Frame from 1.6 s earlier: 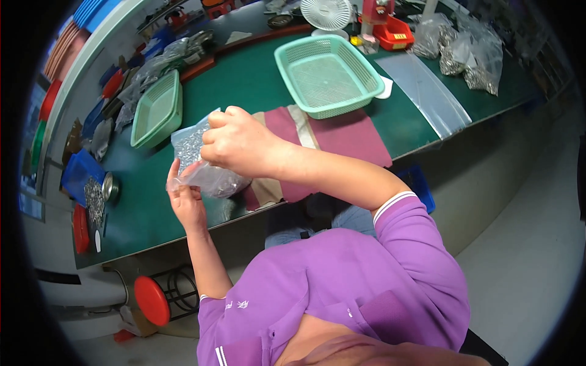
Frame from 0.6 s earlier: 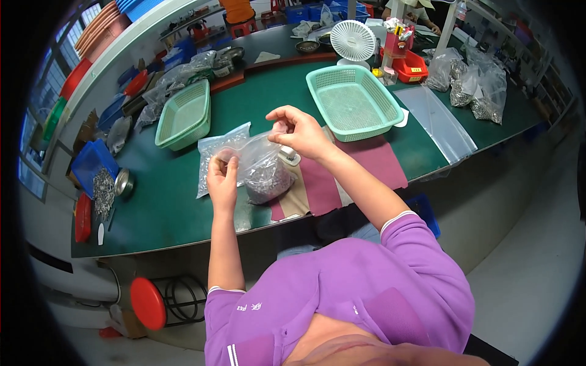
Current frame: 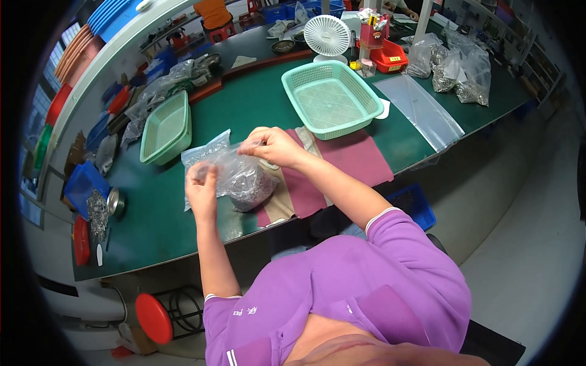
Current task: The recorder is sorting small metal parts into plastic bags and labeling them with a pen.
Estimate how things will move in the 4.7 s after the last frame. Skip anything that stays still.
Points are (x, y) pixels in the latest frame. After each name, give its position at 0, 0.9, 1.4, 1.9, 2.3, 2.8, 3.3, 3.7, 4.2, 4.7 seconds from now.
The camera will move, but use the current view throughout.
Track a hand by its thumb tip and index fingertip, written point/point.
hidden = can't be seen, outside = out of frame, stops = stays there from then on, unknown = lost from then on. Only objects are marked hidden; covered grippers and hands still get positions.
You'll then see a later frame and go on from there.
clear plastic bag partly filled with metal parts: (244, 179) (244, 183) (252, 199) (249, 193) (249, 193) (251, 194) (251, 196) stops
left hand: (205, 168)/(208, 162) (214, 181)/(214, 175) (225, 205)/(231, 203) (211, 187)/(215, 193) (204, 189)/(207, 193) (208, 193)/(209, 194) (211, 196)/(210, 199) (221, 194)/(220, 194) (222, 199)/(221, 196) (224, 202)/(222, 202)
right hand: (244, 152)/(241, 149) (248, 163)/(244, 156) (261, 189)/(259, 186) (260, 163)/(265, 171) (271, 165)/(273, 164) (270, 168)/(271, 164) (271, 172)/(272, 167) (277, 170)/(277, 164) (282, 174)/(283, 172) (281, 178)/(282, 177)

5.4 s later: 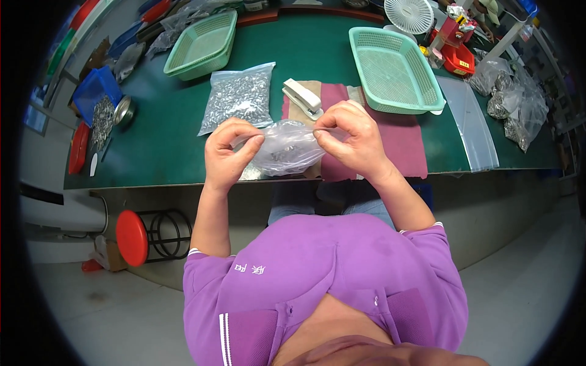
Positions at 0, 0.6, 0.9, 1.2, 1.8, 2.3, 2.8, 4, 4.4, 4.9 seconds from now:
clear plastic bag partly filled with metal parts: (287, 148) (286, 149) (286, 148) (279, 149) (276, 150) (271, 153) (269, 153) (261, 158) (261, 160) (259, 165)
left hand: (261, 140)/(258, 136) (269, 137)/(266, 133) (266, 142)/(260, 136) (255, 144)/(250, 141) (251, 144)/(247, 140) (246, 145)/(241, 142) (248, 146)/(243, 142) (248, 147)/(243, 144) stops
right hand: (321, 134)/(324, 130) (316, 133)/(319, 130) (314, 135)/(317, 130) (305, 135)/(310, 131) (298, 136)/(300, 132) (290, 136)/(294, 133) (286, 137)/(289, 135) (270, 140)/(270, 136) (264, 140)/(265, 137) (256, 142)/(259, 138)

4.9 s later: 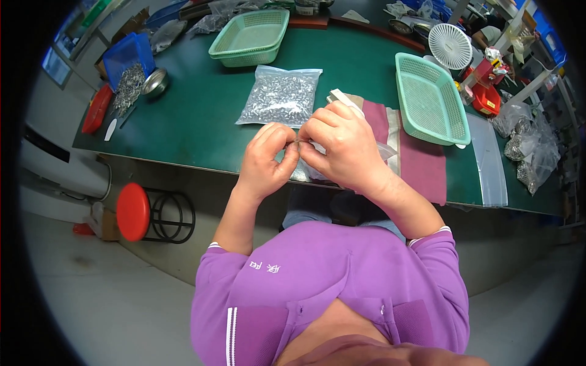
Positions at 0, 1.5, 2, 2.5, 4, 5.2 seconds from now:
clear plastic bag partly filled with metal parts: (307, 165) (333, 155) (331, 154) (336, 158) (333, 155) (331, 133)
left hand: (296, 145)/(292, 144) (287, 142)/(286, 143) (283, 140)/(280, 142) (319, 142)/(318, 138) (266, 155)/(264, 143) (300, 112)/(304, 111)
right hand: (309, 142)/(314, 138) (380, 145)/(382, 142) (410, 147)/(413, 145) (359, 149)/(364, 140) (380, 156)/(389, 139) (358, 116)/(354, 113)

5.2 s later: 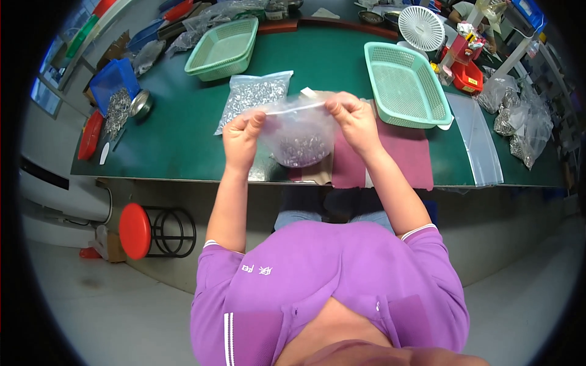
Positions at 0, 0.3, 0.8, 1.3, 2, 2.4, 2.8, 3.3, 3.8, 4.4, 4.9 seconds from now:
clear plastic bag partly filled with metal parts: (299, 133) (303, 133) (304, 135) (306, 140) (292, 143) (296, 146) (302, 136) (302, 155) (304, 155) (297, 155) (287, 166)
left hand: (266, 117)/(271, 115) (290, 104)/(278, 84) (306, 117)/(306, 119) (289, 141)/(292, 113) (273, 118)/(277, 115) (278, 138)/(278, 121) (278, 145)/(257, 86) (294, 164)/(293, 157) (280, 147)/(271, 143) (277, 142)/(262, 135) (274, 136)/(264, 120)
right hand: (322, 113)/(320, 110) (336, 103)/(334, 111) (332, 126)/(334, 98) (330, 123)/(331, 117) (307, 133)/(307, 121) (296, 130)/(299, 122) (332, 136)/(329, 93) (321, 163)/(317, 157) (321, 143)/(322, 134) (313, 135)/(312, 100) (288, 154)/(286, 141)

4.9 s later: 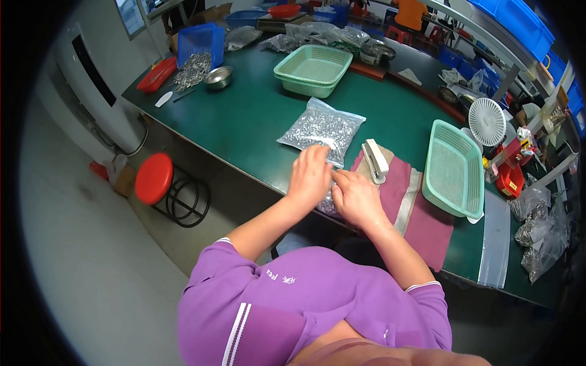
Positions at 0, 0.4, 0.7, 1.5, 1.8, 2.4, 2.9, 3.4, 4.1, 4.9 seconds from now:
clear plastic bag partly filled with metal parts: (330, 198) (347, 213) (348, 211) (351, 195) stops
left hand: (331, 167)/(329, 149) (354, 181)/(358, 171) (346, 177)/(352, 168) (347, 172)/(342, 163) (362, 172)/(352, 157) (374, 167)/(378, 163) (353, 178)/(357, 168) (332, 164)/(343, 153) (334, 172)/(339, 165) (329, 162)/(331, 162)
right hand: (335, 187)/(338, 176) (345, 185)/(346, 184) (348, 182)/(347, 181) (370, 187)/(391, 173) (374, 185)/(391, 161) (377, 180)/(379, 172) (378, 180)/(381, 176) (379, 179)/(381, 177) (382, 180)/(383, 180) (391, 178)/(386, 173)

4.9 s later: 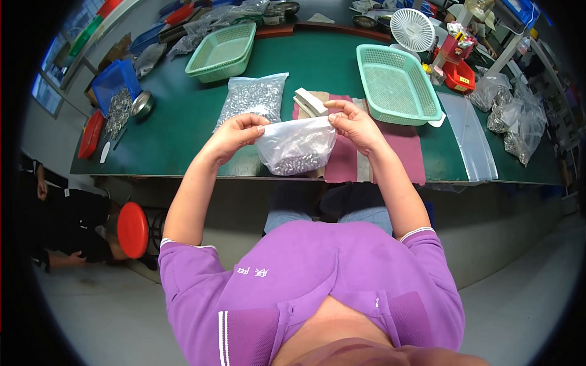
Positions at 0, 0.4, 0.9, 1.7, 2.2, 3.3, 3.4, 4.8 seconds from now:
white stapler: (311, 103) (311, 103) (311, 103) (311, 103) (311, 103) (311, 103) (311, 103) (332, 75)
left hand: (263, 128)/(267, 127) (261, 126)/(269, 129) (253, 133)/(263, 128) (261, 145)/(268, 147) (273, 148)/(269, 135) (281, 139)/(282, 128) (292, 140)/(292, 131) (310, 138)/(305, 140)
right hand: (330, 115)/(324, 113) (326, 131)/(319, 120) (326, 129)/(326, 126) (333, 130)/(328, 121) (335, 127)/(337, 115) (318, 131)/(313, 124) (317, 132)/(311, 124) (321, 79)/(323, 67)

